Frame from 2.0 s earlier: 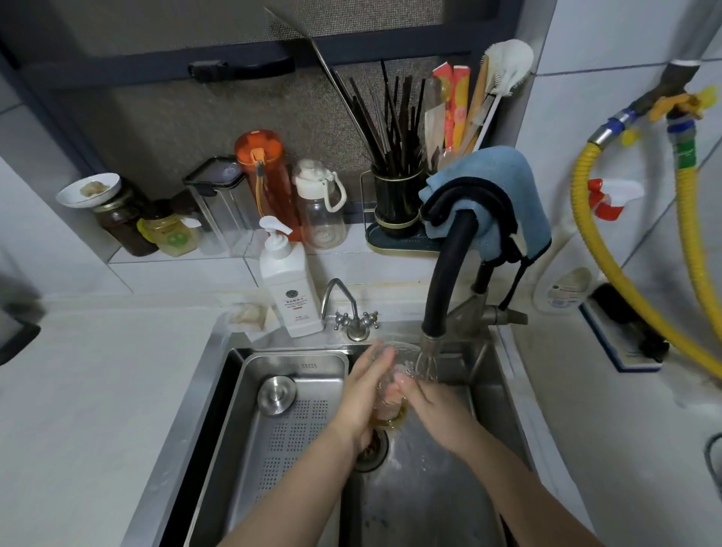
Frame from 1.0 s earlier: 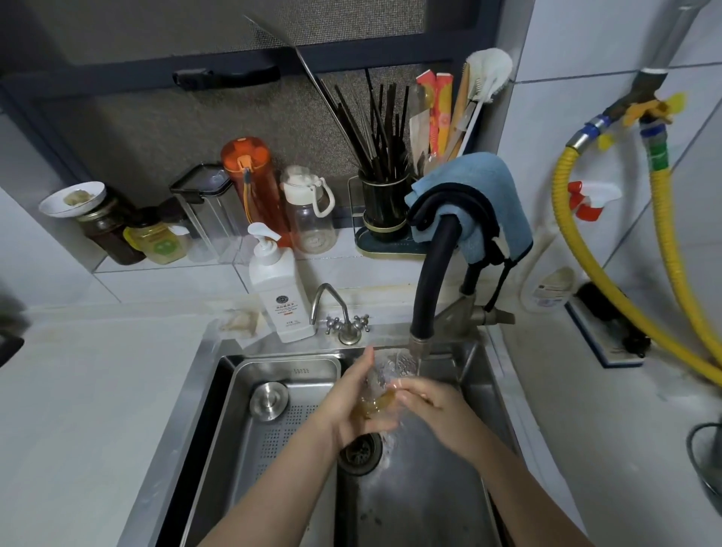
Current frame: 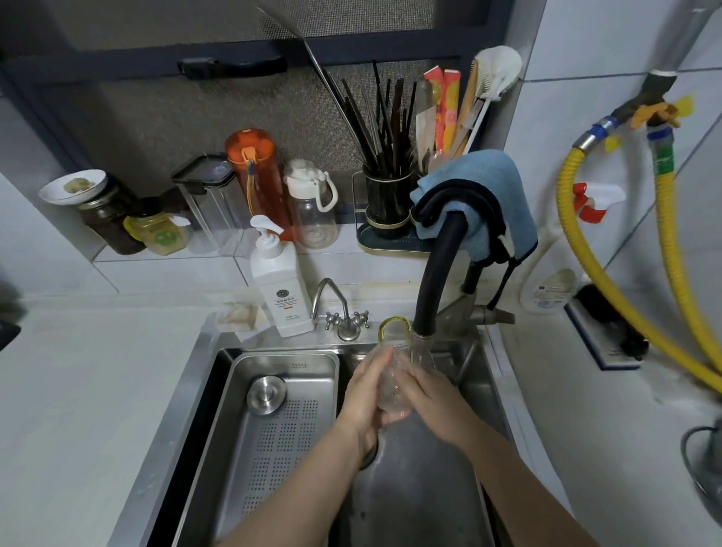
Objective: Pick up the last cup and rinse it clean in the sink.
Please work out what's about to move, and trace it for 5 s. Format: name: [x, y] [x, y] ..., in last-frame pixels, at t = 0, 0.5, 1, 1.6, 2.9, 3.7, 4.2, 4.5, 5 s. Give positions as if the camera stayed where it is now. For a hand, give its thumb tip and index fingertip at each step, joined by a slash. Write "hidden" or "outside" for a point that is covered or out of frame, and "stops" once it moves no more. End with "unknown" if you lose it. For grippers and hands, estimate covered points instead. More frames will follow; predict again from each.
clear glass cup with gold handle: [394, 372] [401, 370] [397, 373] [423, 382] [405, 385] [394, 380] [391, 379] [389, 382] [398, 381]
left hand: [395, 350]/[402, 353] [401, 343]/[404, 352] [402, 355]/[382, 337] [427, 348]/[413, 343] [397, 343]/[408, 360] [390, 360]/[387, 350] [399, 368]/[386, 349] [399, 351]/[395, 355] [400, 349]/[403, 362]
right hand: [393, 366]/[385, 376] [382, 369]/[372, 354] [404, 358]/[394, 365] [427, 388]/[413, 387] [381, 375]/[375, 348] [405, 375]/[391, 370] [399, 366]/[386, 360] [385, 379]/[380, 376] [377, 387]/[371, 360]

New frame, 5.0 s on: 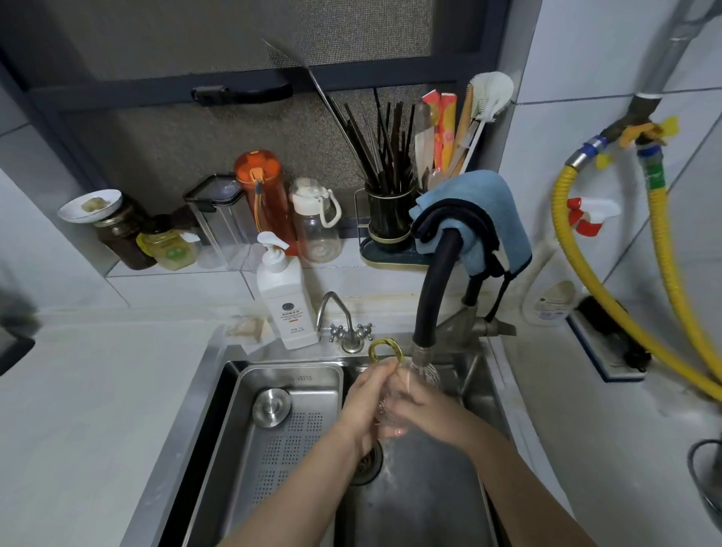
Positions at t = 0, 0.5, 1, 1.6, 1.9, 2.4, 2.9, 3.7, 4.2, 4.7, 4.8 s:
clear glass cup with gold handle: [399, 392] [385, 411] [400, 418] [399, 410] [417, 416] [417, 425] [397, 397] [403, 413] [404, 416] [429, 402] [427, 399]
left hand: [401, 361]/[405, 373] [391, 378]/[379, 379] [400, 368]/[382, 391] [375, 390]/[372, 391] [391, 402]/[386, 392] [398, 427]/[387, 404] [378, 402]/[368, 384] [383, 419]/[374, 402] [382, 397]/[374, 390] [410, 369]/[416, 377] [411, 368]/[416, 372]
right hand: [379, 398]/[374, 372] [408, 400]/[395, 389] [406, 403]/[408, 394] [388, 445]/[409, 378] [409, 450]/[418, 394] [415, 456]/[426, 409] [397, 427]/[400, 381] [403, 443]/[409, 397] [408, 429]/[407, 398] [430, 408]/[430, 376] [426, 396]/[426, 372]

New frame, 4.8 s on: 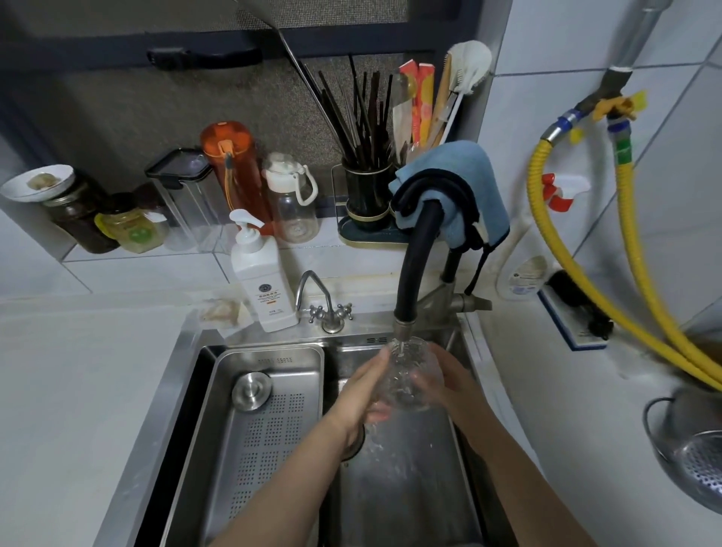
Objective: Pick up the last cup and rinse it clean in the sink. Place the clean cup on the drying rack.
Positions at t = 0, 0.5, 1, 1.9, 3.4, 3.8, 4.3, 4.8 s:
clear glass cup with gold handle: [408, 373] [383, 361] [425, 359] [373, 390] outside outside outside outside
left hand: [392, 343]/[397, 348] [384, 350]/[371, 349] [414, 352]/[412, 362] [366, 378]/[360, 367] outside/[172, 522] outside outside outside
right hand: [407, 369]/[407, 347] [388, 351]/[389, 346] [477, 320]/[491, 305] [391, 378]/[385, 373] outside/[242, 494] outside outside outside

